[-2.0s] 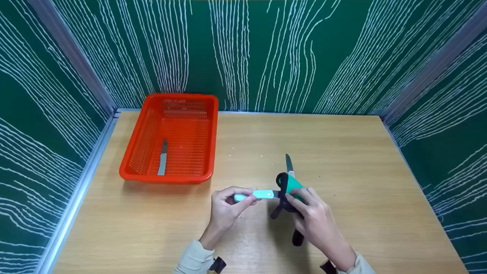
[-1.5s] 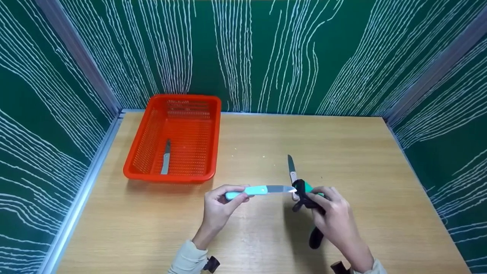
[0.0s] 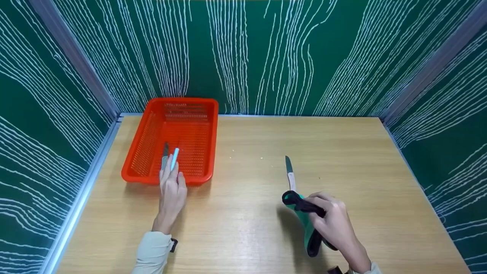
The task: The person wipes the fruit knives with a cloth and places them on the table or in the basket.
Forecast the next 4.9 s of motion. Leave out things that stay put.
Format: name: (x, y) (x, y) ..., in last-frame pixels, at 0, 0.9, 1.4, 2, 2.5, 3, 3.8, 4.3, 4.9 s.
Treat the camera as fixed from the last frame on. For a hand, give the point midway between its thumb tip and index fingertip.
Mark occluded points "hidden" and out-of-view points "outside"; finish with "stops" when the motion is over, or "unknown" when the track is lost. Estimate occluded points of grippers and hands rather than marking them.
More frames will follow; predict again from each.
light blue-handled fruit knife: (176, 155) (172, 142) (177, 151) (176, 155) (178, 150) (175, 157) stops
green cloth with black trim: (307, 214) (318, 209) (318, 208) (322, 209) (325, 208) (328, 206) stops
left hand: (190, 164) (191, 155) (197, 161) (196, 169) (204, 153) (230, 146) (285, 167) (301, 173) (303, 181)
right hand: (318, 205) (332, 199) (334, 198) (338, 198) (341, 197) (348, 194) (354, 192) stops

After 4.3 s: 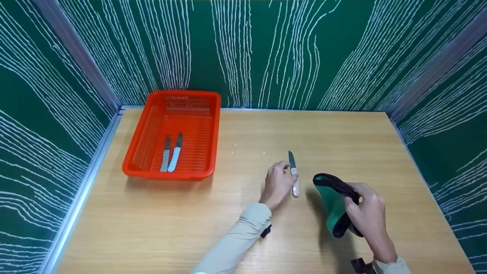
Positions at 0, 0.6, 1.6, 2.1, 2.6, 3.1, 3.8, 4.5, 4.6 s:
pale pink-handled fruit knife: (294, 173) (295, 173) (289, 170) (286, 168) (288, 164) (285, 168) (282, 187) (283, 192) (284, 192)
green cloth with black trim: (335, 201) (336, 201) (335, 201) (335, 202) (337, 201) (332, 200) (332, 190) (312, 186) (312, 186)
left hand: (305, 169) (307, 177) (296, 176) (293, 169) (291, 167) (286, 174) (278, 190) (283, 196) (283, 197)
right hand: (357, 188) (357, 188) (356, 189) (357, 190) (359, 189) (359, 187) (360, 180) (310, 190) (310, 191)

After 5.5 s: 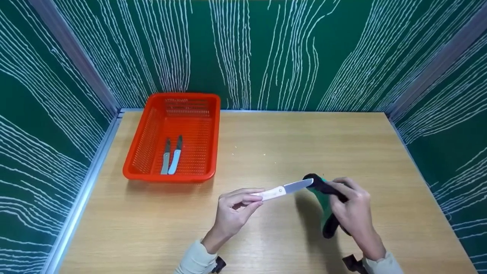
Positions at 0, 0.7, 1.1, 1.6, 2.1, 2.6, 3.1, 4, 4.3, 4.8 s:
green cloth with black trim: (324, 200) (313, 196) (306, 188) (298, 188) (317, 195) (323, 195) (305, 192) (299, 193) (315, 192) (316, 200)
right hand: (340, 186) (336, 183) (302, 193) (308, 193) (333, 184) (349, 182) (315, 191) (314, 196) (327, 189) (339, 185)

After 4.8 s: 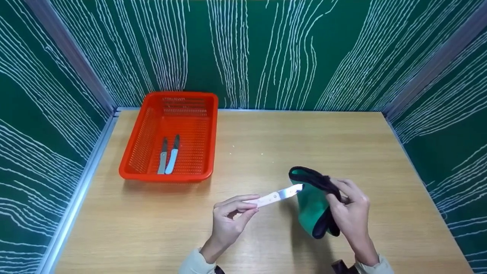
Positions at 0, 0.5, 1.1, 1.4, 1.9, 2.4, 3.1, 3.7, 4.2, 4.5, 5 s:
pale pink-handled fruit knife: (274, 197) (273, 196) (268, 198) (269, 197) (270, 198) (266, 193) (261, 189) (263, 191) stops
green cloth with black trim: (314, 199) (304, 198) (296, 189) (292, 189) (295, 193) (307, 200) (307, 207) (310, 190) (289, 187) stops
left hand: (267, 206) (266, 205) (269, 204) (267, 204) (265, 205) (257, 199) (250, 190) (254, 191) (258, 191) (259, 192) (254, 191)
right hand: (337, 185) (318, 188) (292, 198) (293, 196) (305, 194) (317, 194) (321, 196) (330, 178) (284, 196) (286, 196) (300, 192)

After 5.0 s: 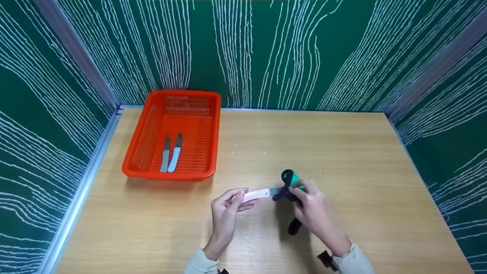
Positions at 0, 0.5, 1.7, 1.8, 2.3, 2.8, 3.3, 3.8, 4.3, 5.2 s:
green cloth with black trim: (291, 190) (311, 198) (291, 186) (291, 186) (283, 189) (299, 195) (296, 197) (288, 190) (287, 185) (310, 190)
left hand: (256, 190) (253, 190) (256, 190) (256, 189) (254, 190) (250, 187) (254, 188) (255, 189) (254, 186) (248, 183)
right hand: (302, 192) (328, 186) (284, 196) (285, 196) (291, 195) (314, 189) (316, 186) (284, 197) (286, 192) (333, 178)

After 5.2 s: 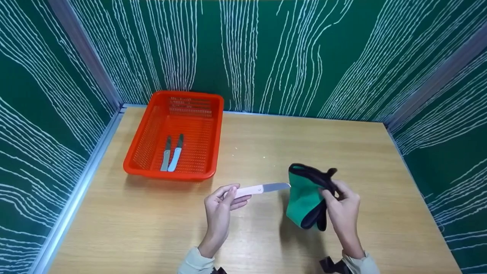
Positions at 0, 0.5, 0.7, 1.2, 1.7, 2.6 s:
pale pink-handled fruit knife: (259, 190) (256, 194) (257, 195) (261, 194) (225, 166) (189, 142)
green cloth with black trim: (308, 195) (293, 189) (291, 189) (286, 194) (311, 203) (356, 179)
left hand: (248, 186) (256, 188) (253, 190) (250, 190) (219, 175) (203, 147)
right hand: (331, 184) (285, 194) (283, 197) (299, 195) (325, 195) (371, 176)

